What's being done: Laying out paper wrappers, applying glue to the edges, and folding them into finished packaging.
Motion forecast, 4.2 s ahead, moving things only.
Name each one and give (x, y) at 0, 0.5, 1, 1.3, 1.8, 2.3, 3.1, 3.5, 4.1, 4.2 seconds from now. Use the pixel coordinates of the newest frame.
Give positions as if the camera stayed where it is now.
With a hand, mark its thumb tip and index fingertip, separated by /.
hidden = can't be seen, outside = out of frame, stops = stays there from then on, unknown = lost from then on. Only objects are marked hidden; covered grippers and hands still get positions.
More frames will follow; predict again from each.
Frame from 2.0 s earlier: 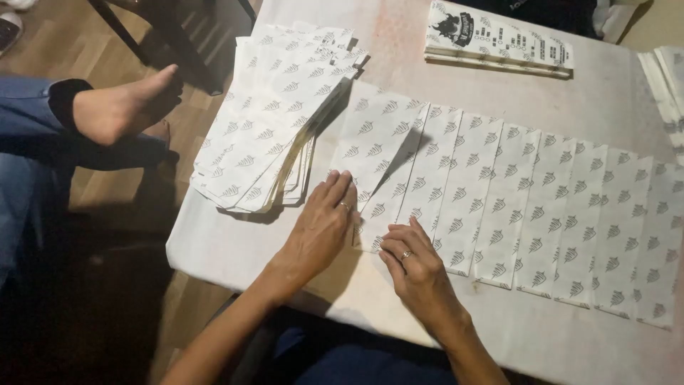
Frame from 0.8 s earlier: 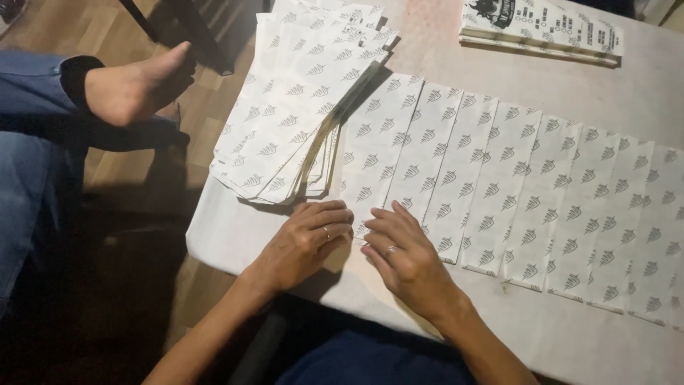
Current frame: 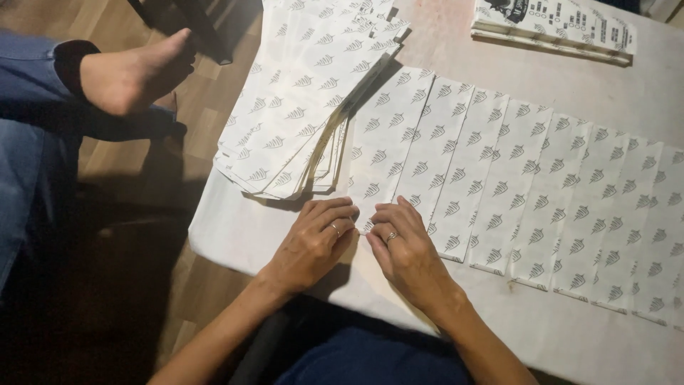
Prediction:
white patterned paper wrapper: (385, 150) (385, 149) (400, 139) stops
left hand: (356, 226)/(354, 225) (353, 223)/(354, 219) (349, 225)/(360, 216) (372, 232)/(384, 219) (506, 240)/(525, 235) (642, 281)/(647, 287) (662, 318)/(666, 302) (669, 318)/(677, 306) (668, 319)/(666, 299) (664, 317)/(661, 297)
right hand: (365, 233)/(374, 233) (369, 230)/(372, 225) (370, 232)/(370, 223) (414, 243)/(415, 231) outside outside outside outside outside outside

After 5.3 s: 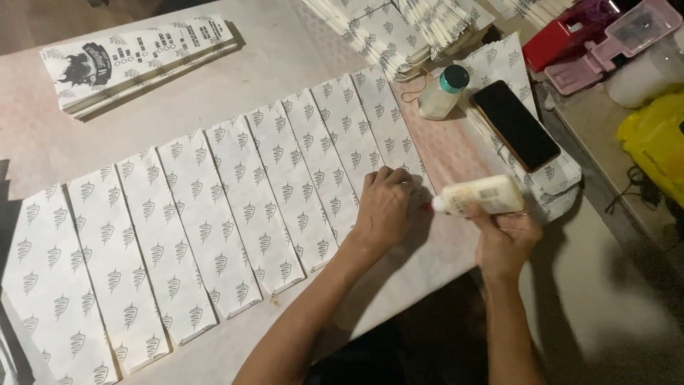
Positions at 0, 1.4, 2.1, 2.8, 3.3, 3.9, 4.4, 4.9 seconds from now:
white glue bottle with red nozzle: (479, 198) (464, 210) (455, 207) (462, 213) (416, 228) (428, 226) (408, 231) (429, 226)
left hand: (410, 201)/(410, 195) (376, 225)/(380, 216) (379, 216)/(385, 210) (375, 213)/(382, 212) (354, 242)/(357, 236) (355, 239)/(358, 232) (349, 236)/(356, 233) (347, 235)/(353, 231)
right hand: (465, 205)/(496, 189) (456, 217)/(483, 204) (446, 216)/(470, 206) (455, 217)/(486, 200) (413, 240)/(431, 224) (424, 235)/(442, 221) (406, 242)/(426, 221) (431, 235)/(455, 211)

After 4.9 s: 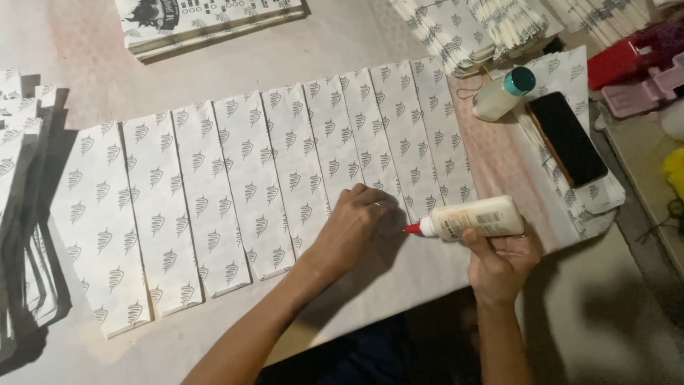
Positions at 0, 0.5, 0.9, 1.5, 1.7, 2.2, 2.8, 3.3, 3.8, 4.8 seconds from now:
white glue bottle with red nozzle: (471, 220) (451, 219) (460, 218) (447, 217) (439, 218) (403, 231) (417, 225) (446, 218) (418, 226) (395, 236)
left hand: (387, 217)/(392, 214) (332, 232)/(336, 231) (352, 230)/(357, 223) (358, 228)/(357, 226) (359, 228)/(357, 226) (362, 249)/(357, 229) (358, 227)/(358, 220) (354, 230)/(357, 224) (312, 238)/(311, 240) (321, 251)/(323, 246)
right hand: (465, 231)/(496, 212) (445, 231)/(472, 209) (455, 227)/(483, 207) (442, 229)/(469, 205) (430, 230)/(455, 207) (397, 244)/(416, 227) (406, 237)/(426, 222) (437, 227)/(461, 211) (411, 240)/(432, 217) (390, 249)/(408, 230)

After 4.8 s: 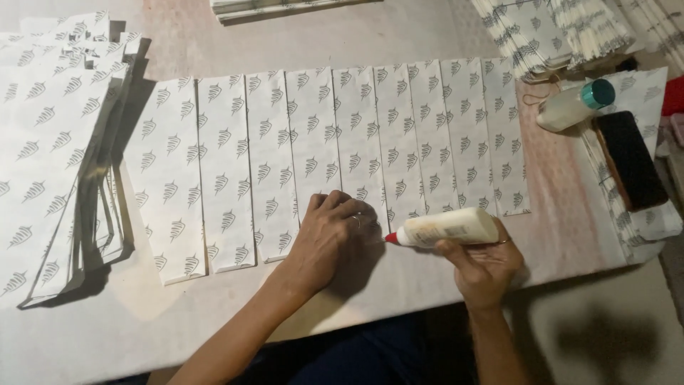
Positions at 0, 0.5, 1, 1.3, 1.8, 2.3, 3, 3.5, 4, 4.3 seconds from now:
white glue bottle with red nozzle: (446, 229) (437, 228) (435, 227) (401, 229) (389, 229) (387, 231) (409, 231) (347, 235) (369, 228) (339, 234)
left hand: (372, 233)/(375, 228) (360, 226)/(366, 226) (325, 227)/(329, 228) (320, 247)/(332, 242) (322, 247)/(329, 238) (326, 239)/(333, 235) (296, 226)/(293, 227) (293, 256)/(290, 248) (283, 240)/(289, 239) (286, 238)/(292, 237)
right hand: (438, 241)/(460, 225) (425, 238)/(447, 221) (432, 240)/(455, 221) (397, 244)/(416, 227) (382, 244)/(399, 225) (379, 245)/(397, 228) (405, 242)/(425, 222) (340, 249)/(360, 229) (364, 241)/(386, 215) (332, 250)/(350, 227)

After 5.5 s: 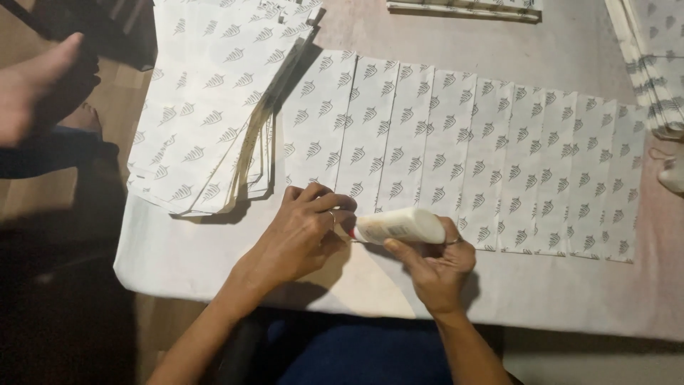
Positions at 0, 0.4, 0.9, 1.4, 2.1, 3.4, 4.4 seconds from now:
white glue bottle with red nozzle: (398, 227) (418, 230) (386, 227) (430, 229) (329, 222) (412, 210) (660, 277)
left hand: (343, 238)/(349, 225) (334, 231)/(343, 226) (322, 222)/(347, 220) (315, 208)/(338, 205) (295, 248)/(295, 229) (280, 221)/(308, 217) (392, 219)/(398, 219)
right hand: (388, 242)/(411, 225) (410, 242)/(433, 228) (377, 242)/(399, 224) (424, 241)/(451, 224) (322, 238)/(341, 219) (407, 222)/(429, 203) (667, 278)/(683, 266)

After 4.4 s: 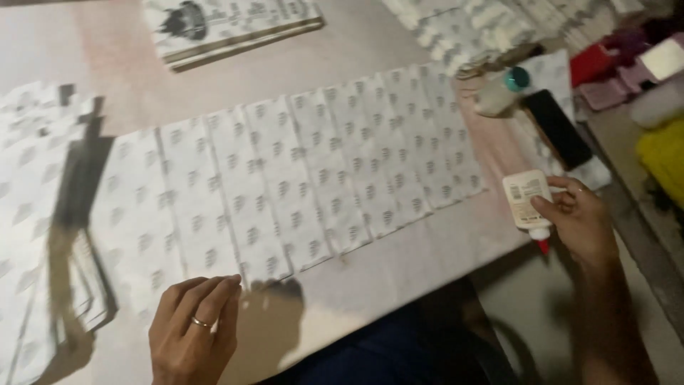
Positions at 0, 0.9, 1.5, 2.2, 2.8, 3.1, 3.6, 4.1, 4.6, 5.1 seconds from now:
white glue bottle with red nozzle: (529, 203) (564, 203) stops
white patterned paper wrapper: (453, 128) (474, 123) (461, 121) (463, 121) (463, 121) (463, 122) (461, 123) (459, 123) (459, 124) (467, 128)
left hand: (235, 283)/(236, 282) (491, 201)/(491, 195) (470, 210)/(472, 201) (472, 201)/(472, 197) (469, 199)/(470, 195) (469, 201)/(468, 198) (468, 197)/(465, 189) (468, 202)/(466, 193) (473, 202)/(470, 193) (439, 208)/(448, 196)
right hand: (536, 202)/(544, 185) (510, 197)/(499, 188) (496, 194)/(493, 189) (500, 192)/(495, 186) (499, 187)/(496, 189) (494, 185)/(497, 188) (493, 187)/(497, 169) (493, 184)/(499, 164) (484, 190)/(494, 167) (490, 189)/(488, 180)

